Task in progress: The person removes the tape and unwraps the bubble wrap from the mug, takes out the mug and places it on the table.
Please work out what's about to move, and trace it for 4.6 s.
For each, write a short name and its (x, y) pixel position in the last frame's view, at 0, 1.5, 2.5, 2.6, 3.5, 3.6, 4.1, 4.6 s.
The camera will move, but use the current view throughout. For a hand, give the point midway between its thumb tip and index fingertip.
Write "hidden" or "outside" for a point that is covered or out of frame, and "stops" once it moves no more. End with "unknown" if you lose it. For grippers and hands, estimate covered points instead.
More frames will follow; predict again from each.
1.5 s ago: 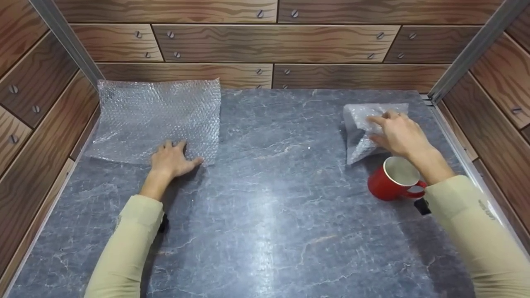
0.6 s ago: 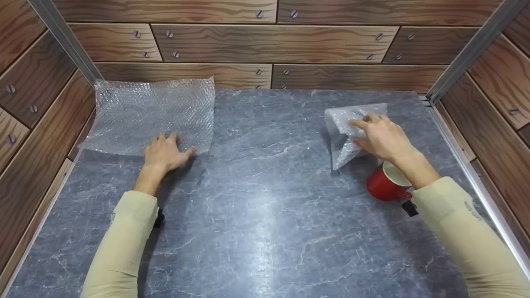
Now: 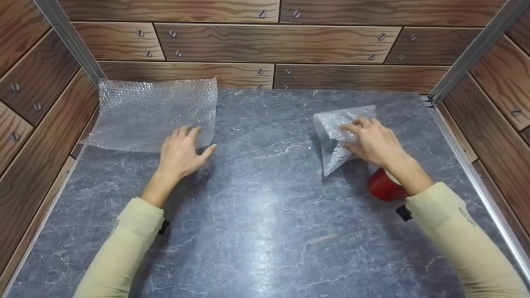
taped bubble wrap mug wrapping: (340, 137) (309, 153) (291, 163) stops
left hand: (218, 141) (268, 157) (290, 164) (291, 166) (296, 171) (297, 172) (297, 172) (302, 173)
right hand: (346, 141) (316, 160) (299, 171) (299, 171) (317, 166) (320, 163) (329, 164) (325, 167)

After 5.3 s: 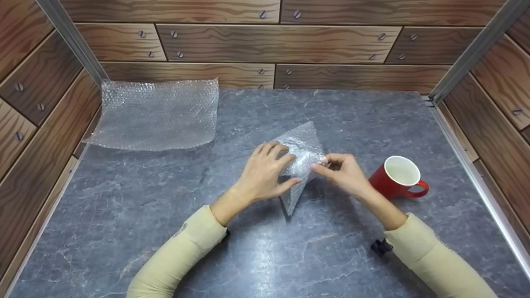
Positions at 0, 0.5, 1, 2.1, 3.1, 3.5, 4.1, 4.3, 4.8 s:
left hand: (305, 172) (302, 170) (302, 169) (299, 169) (300, 170) (299, 170) (299, 169) (296, 171) (282, 172)
right hand: (321, 172) (316, 174) stops

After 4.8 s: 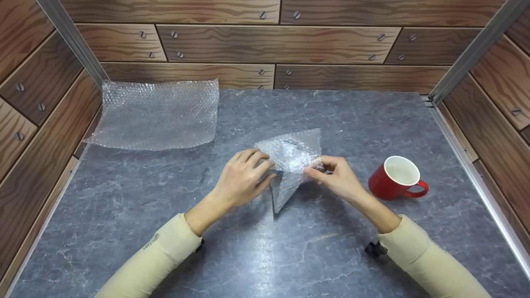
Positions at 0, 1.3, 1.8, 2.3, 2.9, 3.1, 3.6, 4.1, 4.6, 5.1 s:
taped bubble wrap mug wrapping: (289, 163) (290, 163) (291, 162) (288, 160) (285, 158) (284, 157) stops
left hand: (282, 172) (280, 162) (279, 150) (278, 136) (274, 126) (272, 125) (269, 125) (269, 129) (267, 134) (272, 147)

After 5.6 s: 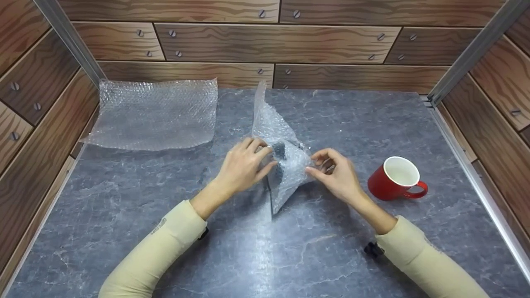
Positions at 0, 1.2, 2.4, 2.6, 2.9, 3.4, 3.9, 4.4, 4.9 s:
taped bubble wrap mug wrapping: (282, 155) (283, 156) (285, 159) (285, 159) (287, 160) (288, 162) stops
right hand: (315, 169) (314, 168) (323, 180) (324, 184) (326, 190) (329, 200) (326, 211) (323, 219) (320, 220)

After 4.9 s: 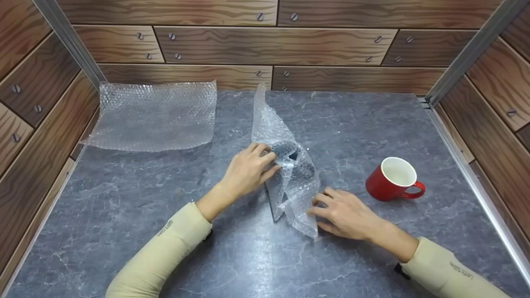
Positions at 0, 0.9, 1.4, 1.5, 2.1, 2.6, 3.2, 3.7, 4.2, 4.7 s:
left hand: (285, 167) (285, 167) (285, 167) (285, 166) (285, 167) (285, 166) (292, 170) (296, 172) (294, 170) (291, 170)
right hand: (318, 220) (322, 204) (312, 183) (311, 179) (304, 169) stops

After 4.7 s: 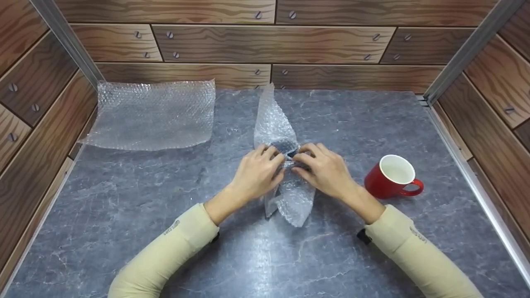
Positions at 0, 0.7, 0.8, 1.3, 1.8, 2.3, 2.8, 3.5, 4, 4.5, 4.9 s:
taped bubble wrap mug wrapping: (285, 163) (283, 163) (283, 163) (282, 162) (269, 161) (265, 162) (261, 161) (257, 161) stops
left hand: (290, 168) (280, 167) (278, 167) (271, 165) (262, 158) (254, 156) (241, 150) (228, 167) (225, 176) stops

